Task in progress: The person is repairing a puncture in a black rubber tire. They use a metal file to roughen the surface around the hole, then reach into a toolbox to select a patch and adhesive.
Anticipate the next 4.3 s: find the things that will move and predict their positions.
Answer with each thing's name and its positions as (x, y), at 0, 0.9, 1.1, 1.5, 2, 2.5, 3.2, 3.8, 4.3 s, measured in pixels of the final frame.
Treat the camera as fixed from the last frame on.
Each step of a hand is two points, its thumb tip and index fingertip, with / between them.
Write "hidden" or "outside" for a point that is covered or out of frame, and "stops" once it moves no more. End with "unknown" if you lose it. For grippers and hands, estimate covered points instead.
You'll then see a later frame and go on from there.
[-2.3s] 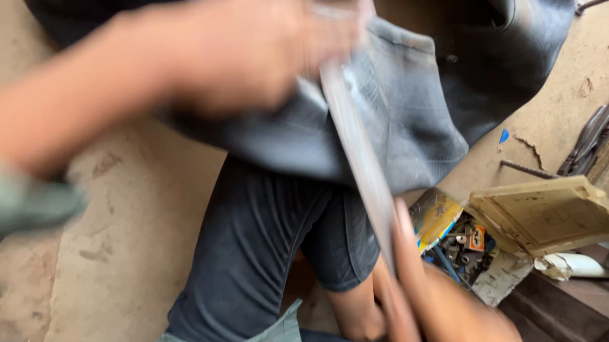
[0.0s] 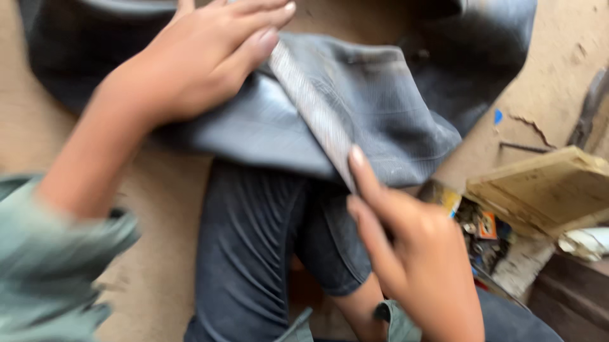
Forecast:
flat metal rasp file: (319, 119) (352, 202) (308, 104) (335, 151) (282, 199) (315, 186) (331, 178) (327, 263) (298, 100)
black rubber inner tube: (314, 66) (276, 73) (269, 67) (277, 48) (343, 47) stops
left hand: (265, 52)/(281, 13) (297, 186)/(290, 173) (292, 176)/(285, 166) (273, 186)/(272, 175) (313, 107)/(312, 47) (307, 93)/(316, 39) (325, 102)/(330, 42) (352, 175)/(333, 70) (308, 27)/(295, 19)
right hand: (345, 197)/(347, 134) (370, 301)/(377, 265) (338, 220)/(348, 178) (346, 265)/(360, 217) (333, 242)/(340, 183) (330, 218)/(338, 164) (329, 212)/(337, 160) (311, 130)/(322, 86) (325, 204)/(330, 165)

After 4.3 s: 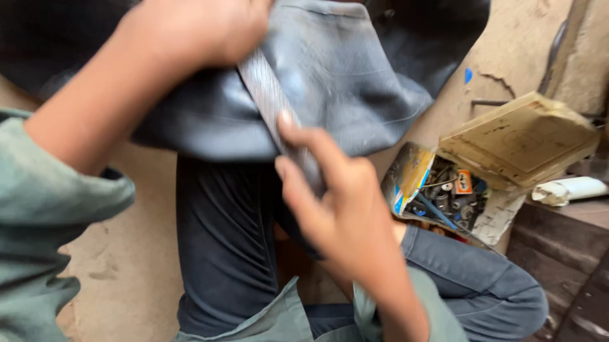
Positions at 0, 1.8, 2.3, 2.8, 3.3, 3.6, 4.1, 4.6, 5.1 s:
flat metal rasp file: (266, 90) (261, 99) (256, 57) (269, 104) (304, 139) (288, 155) (291, 116) (298, 155) (299, 195)
right hand: (300, 187)/(302, 149) (273, 187)/(295, 129) (257, 120)/(271, 75) (273, 166)/(280, 126) (304, 190)/(308, 145) (300, 189)/(312, 144) (315, 198)/(330, 166) (307, 252)/(321, 224) (308, 282)/(333, 238)

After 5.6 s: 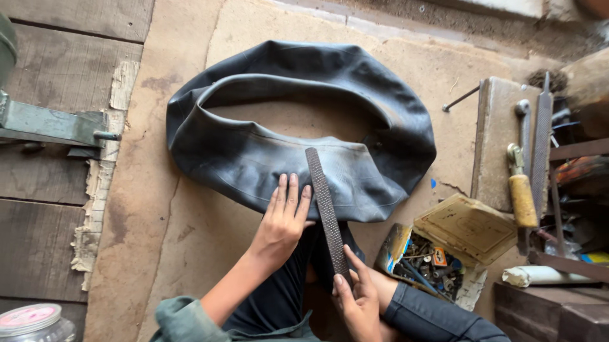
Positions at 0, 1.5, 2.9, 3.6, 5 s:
flat metal rasp file: (327, 217) (318, 216) (318, 179) (313, 177) (307, 163)
left hand: (309, 222)/(306, 185) (326, 167)/(325, 141) (341, 148)/(323, 131) (339, 151)/(327, 136) (314, 134)/(319, 133)
right hand: (335, 282)/(348, 250) (330, 264)/(328, 230) (323, 218)/(330, 199) (302, 207)/(314, 205) (305, 207)/(314, 185)

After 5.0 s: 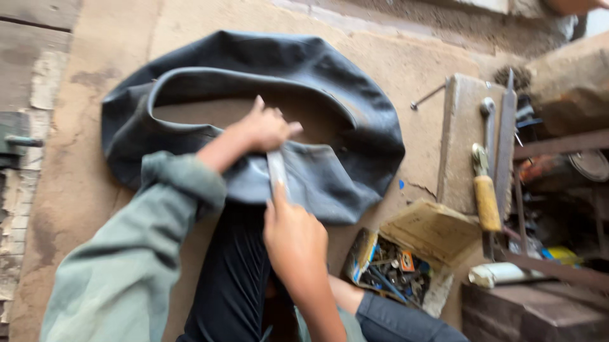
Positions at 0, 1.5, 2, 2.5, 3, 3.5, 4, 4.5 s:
flat metal rasp file: (276, 166) (283, 152) (300, 153) (292, 151) (294, 145) (260, 149) (313, 170) (258, 157)
left hand: (283, 134)/(288, 131) (236, 141)/(229, 153) (260, 135)/(248, 150) (246, 132)/(235, 144) (244, 125)/(232, 142) (205, 140)/(200, 154) (282, 141)/(266, 150) (204, 144)/(196, 158)
right hand: (273, 217)/(283, 191) (337, 145)/(340, 154) (358, 152)/(358, 160) (345, 150)/(345, 154) (362, 146)/(363, 158) (324, 136)/(327, 147) (365, 184)/(364, 193) (317, 145)/(322, 154)

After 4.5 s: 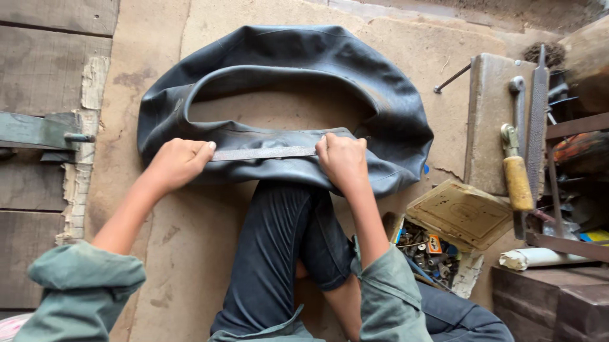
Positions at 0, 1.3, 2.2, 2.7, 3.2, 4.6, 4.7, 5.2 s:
flat metal rasp file: (266, 153) (296, 176) (268, 171) (324, 164) (282, 167) (313, 196) (314, 171) (277, 158)
left hand: (215, 142)/(208, 156) (244, 162)/(237, 172) (215, 167)/(212, 176) (284, 138)/(275, 152) (224, 154)/(220, 169) (259, 173)/(250, 192) (270, 153)/(261, 170) (220, 146)/(215, 164)
right hand: (324, 141)/(329, 149) (353, 145)/(357, 159) (329, 150)/(333, 161) (384, 156)/(386, 167) (341, 152)/(340, 157) (380, 172)/(384, 190) (381, 155)/(384, 172) (335, 129)/(340, 148)

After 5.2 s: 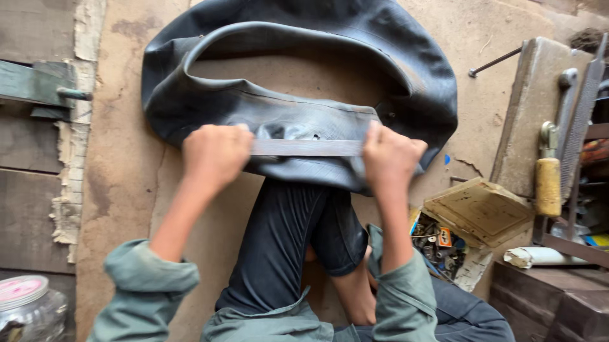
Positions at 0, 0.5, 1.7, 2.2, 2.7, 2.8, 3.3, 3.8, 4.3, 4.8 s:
flat metal rasp file: (304, 147) (344, 158) (309, 154) (305, 167) (299, 248) (297, 248) (368, 198) (348, 237) (333, 248) (368, 169)
black rubber inner tube: (300, 85) (300, 85) (300, 85) (300, 85) (300, 85) (300, 85) (280, 105) (276, 116) (292, 141) (300, 135)
left hand: (244, 128)/(235, 145) (291, 132)/(280, 146) (258, 148)/(250, 154) (255, 158)/(250, 158) (276, 178)/(263, 183) (248, 188)/(244, 193) (301, 135)/(296, 132) (305, 169)/(299, 151) (314, 213)/(307, 185) (315, 214)/(314, 186)
right hand: (374, 122)/(374, 143) (418, 144)/(413, 165) (380, 124)/(387, 141) (377, 156)/(382, 170) (325, 289)/(337, 284) (329, 309)/(339, 298) (358, 286)/(356, 268) (338, 316)/(358, 283) (324, 312)/(344, 284) (349, 235)/(370, 202)

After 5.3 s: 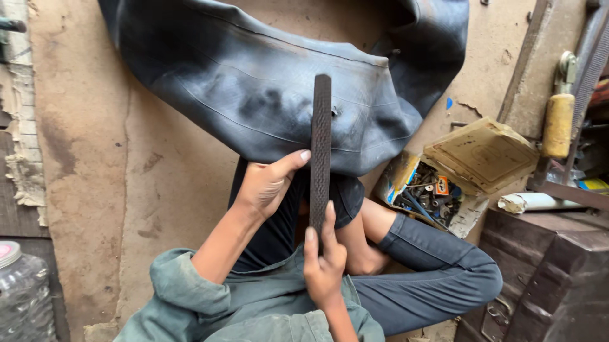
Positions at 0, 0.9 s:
flat metal rasp file: (321, 157) (332, 75)
right hand: (312, 228)/(334, 196) (316, 169)/(335, 135)

